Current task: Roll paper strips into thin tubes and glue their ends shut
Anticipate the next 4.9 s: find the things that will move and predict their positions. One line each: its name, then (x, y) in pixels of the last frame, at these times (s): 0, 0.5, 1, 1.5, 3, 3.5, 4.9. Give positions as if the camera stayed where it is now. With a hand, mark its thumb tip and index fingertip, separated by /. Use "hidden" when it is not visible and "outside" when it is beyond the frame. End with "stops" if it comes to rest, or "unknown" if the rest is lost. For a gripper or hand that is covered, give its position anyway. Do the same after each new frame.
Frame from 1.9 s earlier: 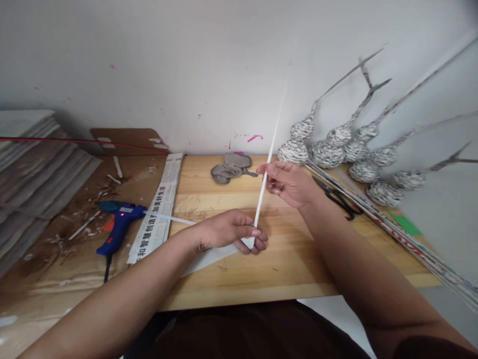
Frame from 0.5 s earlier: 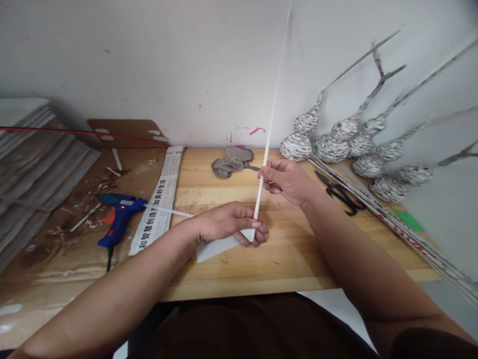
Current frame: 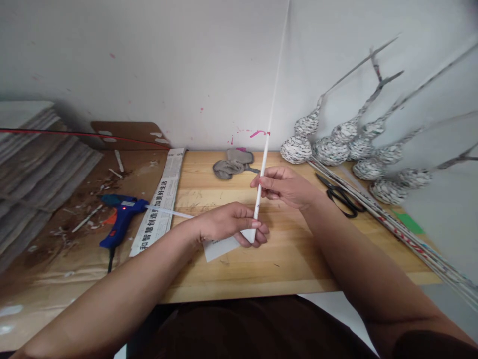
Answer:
white rolled paper tube: (269, 134) (277, 135) (271, 121) (261, 110) (279, 108) (280, 102) (210, 85)
left hand: (266, 224)/(271, 235) (266, 224)/(271, 235) (265, 223)/(270, 233) (260, 216)/(267, 226) (260, 219)/(264, 227) (259, 218)/(262, 225) (236, 184)/(244, 190)
right hand: (258, 180)/(252, 187) (261, 177)/(257, 181) (258, 160)/(249, 169) (229, 166)/(235, 166) (255, 176)/(257, 180) (250, 186)/(252, 186) (249, 177)/(245, 180)

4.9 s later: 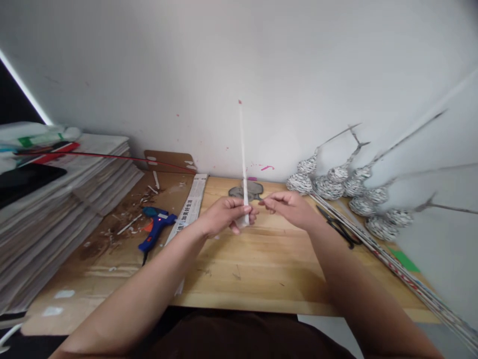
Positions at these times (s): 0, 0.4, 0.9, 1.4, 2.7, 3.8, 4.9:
white rolled paper tube: (243, 145) (288, 133) (326, 159) (348, 284) (249, 358) (200, 290) (246, 355)
left hand: (254, 209)/(258, 214) (256, 254)/(257, 258) (240, 276)/(247, 272) (219, 278)/(220, 268) (166, 248)/(170, 247) (163, 247)/(172, 246) (165, 253)/(177, 257)
right hand: (263, 204)/(259, 206) (253, 221)/(245, 221) (247, 255)/(240, 249) (257, 287)/(252, 274) (218, 305)/(209, 323) (200, 296)/(199, 305) (195, 290)/(195, 301)

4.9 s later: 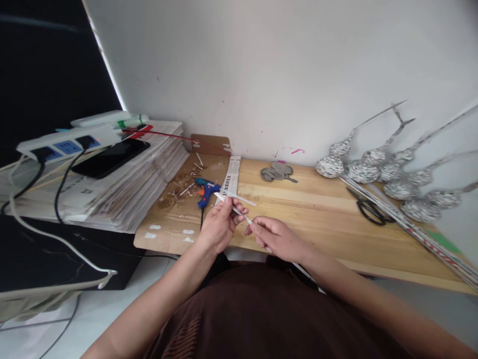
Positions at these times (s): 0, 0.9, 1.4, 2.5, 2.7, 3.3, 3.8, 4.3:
white rolled paper tube: (294, 263) (296, 264) (251, 224) (245, 206) (246, 207) (254, 215) (241, 200) (282, 243)
left hand: (232, 197)/(237, 203) (224, 194)/(230, 200) (208, 185)/(220, 194) (198, 160)/(213, 174) stops
right hand: (253, 225)/(249, 236) (254, 226)/(250, 236) (251, 229)/(254, 235) (249, 210)/(249, 221) (249, 211)/(251, 224) (241, 213)/(244, 215) (241, 201)/(245, 213) (242, 202)/(240, 223)

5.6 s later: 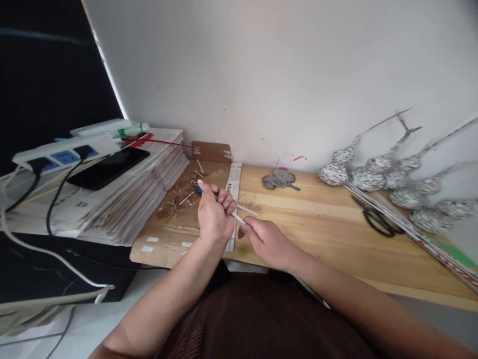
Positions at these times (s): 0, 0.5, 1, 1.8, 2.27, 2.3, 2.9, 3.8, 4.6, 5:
white rolled paper tube: (243, 222) (283, 266) (246, 230) (243, 228) (277, 266) (278, 264) (284, 270) (283, 268) (278, 263) (273, 260)

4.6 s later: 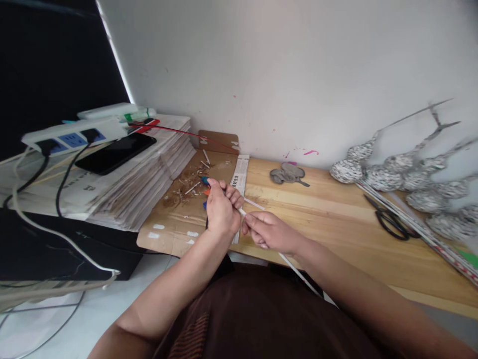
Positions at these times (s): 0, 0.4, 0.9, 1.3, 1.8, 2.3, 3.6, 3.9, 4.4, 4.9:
white rolled paper tube: (287, 260) (282, 257) (245, 218) (283, 260) (250, 219) (279, 250) (262, 251) (269, 261) (230, 225) (231, 223)
left hand: (208, 173)/(224, 187) (206, 175)/(223, 188) (205, 175)/(222, 187) (207, 176)/(223, 188) (209, 180)/(223, 192) (222, 186)/(229, 195) (221, 212)/(223, 209) stops
right hand: (247, 215)/(248, 231) (245, 212)/(245, 233) (245, 213)/(251, 233) (244, 215)/(245, 232) (241, 217)/(247, 226) (245, 214)/(246, 231) (234, 222)/(237, 241) (229, 224)/(233, 240) (228, 229)/(233, 242) (228, 227)/(234, 238)

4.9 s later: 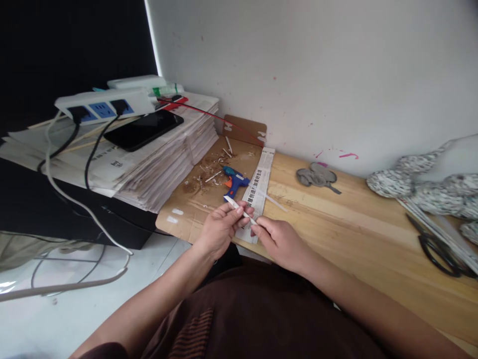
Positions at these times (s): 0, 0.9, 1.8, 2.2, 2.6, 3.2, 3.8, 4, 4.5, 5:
white rolled paper tube: (255, 223) (274, 252) (268, 250) (263, 248) (257, 247) (253, 255) (251, 249) (251, 249) (249, 247) (250, 243)
blue hot glue gun: (236, 181) (236, 181) (236, 181) (236, 181) (236, 181) (234, 177) (251, 166) (264, 156) (282, 191) (275, 199)
left hand: (245, 208)/(245, 204) (248, 211)/(245, 204) (238, 208)/(233, 207) (231, 203)/(230, 199) (221, 204)/(222, 201) (216, 215)/(214, 213) (216, 210)/(217, 206) (215, 204)/(218, 202) (219, 196)/(222, 195) (224, 194)/(226, 193)
right hand: (253, 228)/(257, 239) (241, 202)/(244, 206) (231, 198)/(235, 201) (225, 192)/(231, 197) (229, 185)/(238, 200) (218, 184)/(234, 192) (244, 171)/(244, 175) (254, 164)/(257, 169) (273, 208)/(276, 226) (262, 213)/(258, 213)

